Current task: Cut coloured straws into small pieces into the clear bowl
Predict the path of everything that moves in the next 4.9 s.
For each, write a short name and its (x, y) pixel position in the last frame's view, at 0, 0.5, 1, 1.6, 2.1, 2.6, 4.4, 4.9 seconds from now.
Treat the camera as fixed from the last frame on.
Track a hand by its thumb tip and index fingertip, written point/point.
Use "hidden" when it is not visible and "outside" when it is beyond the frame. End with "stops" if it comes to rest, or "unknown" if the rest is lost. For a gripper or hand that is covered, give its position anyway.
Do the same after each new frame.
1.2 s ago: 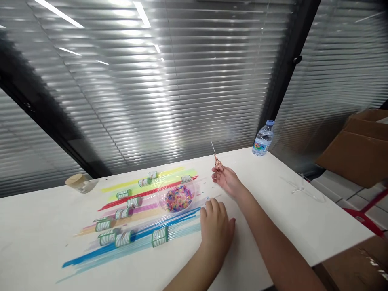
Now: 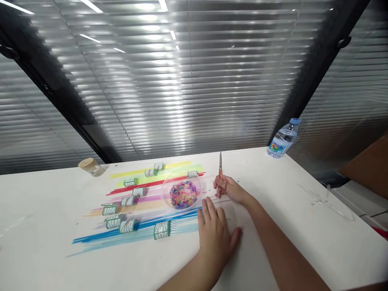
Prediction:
rose-gold scissors: (221, 172) (235, 165) (235, 167) (236, 169) (240, 166) hidden (234, 166) (235, 166)
left hand: (238, 226)/(219, 213) (237, 224)/(219, 214) (235, 224)/(219, 214) (235, 224)/(219, 214) (237, 224)/(221, 214) (238, 225)/(225, 214) outside/(332, 271) unknown
right hand: (215, 177)/(215, 187) (227, 166)/(223, 173) unknown

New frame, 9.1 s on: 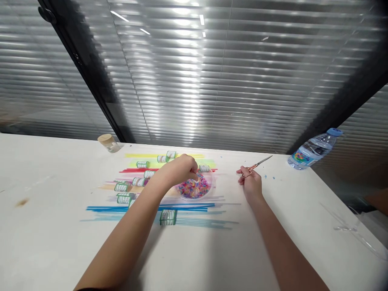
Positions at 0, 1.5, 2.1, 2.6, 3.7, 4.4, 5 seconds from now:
left hand: (195, 178)/(190, 181) (196, 163)/(199, 167) (192, 167)/(202, 164) (197, 166)/(204, 160) (194, 183)/(195, 186) (196, 176)/(192, 180) (193, 171)/(193, 179)

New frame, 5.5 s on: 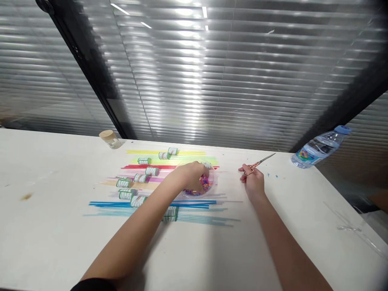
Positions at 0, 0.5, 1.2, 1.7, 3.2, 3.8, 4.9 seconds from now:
left hand: (199, 189)/(205, 182) (201, 173)/(203, 177) (197, 176)/(202, 178) (196, 172)/(203, 175) (188, 189)/(197, 191) (193, 181)/(201, 184) (187, 189)/(194, 195)

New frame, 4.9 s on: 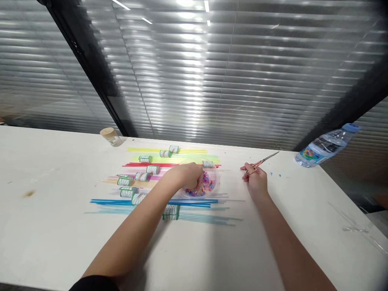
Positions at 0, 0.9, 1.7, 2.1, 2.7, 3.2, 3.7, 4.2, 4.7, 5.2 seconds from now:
left hand: (189, 188)/(196, 194) (192, 177)/(205, 176) (199, 184)/(200, 187) (200, 168)/(200, 173) (202, 163)/(205, 168) (199, 162)/(205, 165) (190, 186)/(202, 177) (194, 176)/(200, 179) (189, 183)/(195, 185) (189, 184)/(195, 184)

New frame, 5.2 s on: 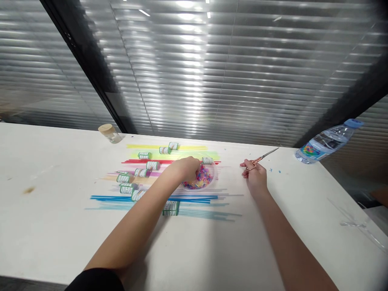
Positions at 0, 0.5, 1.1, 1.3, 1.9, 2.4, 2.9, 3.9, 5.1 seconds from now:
left hand: (188, 180)/(194, 180) (190, 179)/(195, 179) (196, 182)/(198, 174) (193, 181)/(198, 174) (189, 178)/(194, 178) (195, 179)/(197, 174) (195, 175)/(198, 173) (195, 173)/(196, 173) (193, 169)/(195, 172)

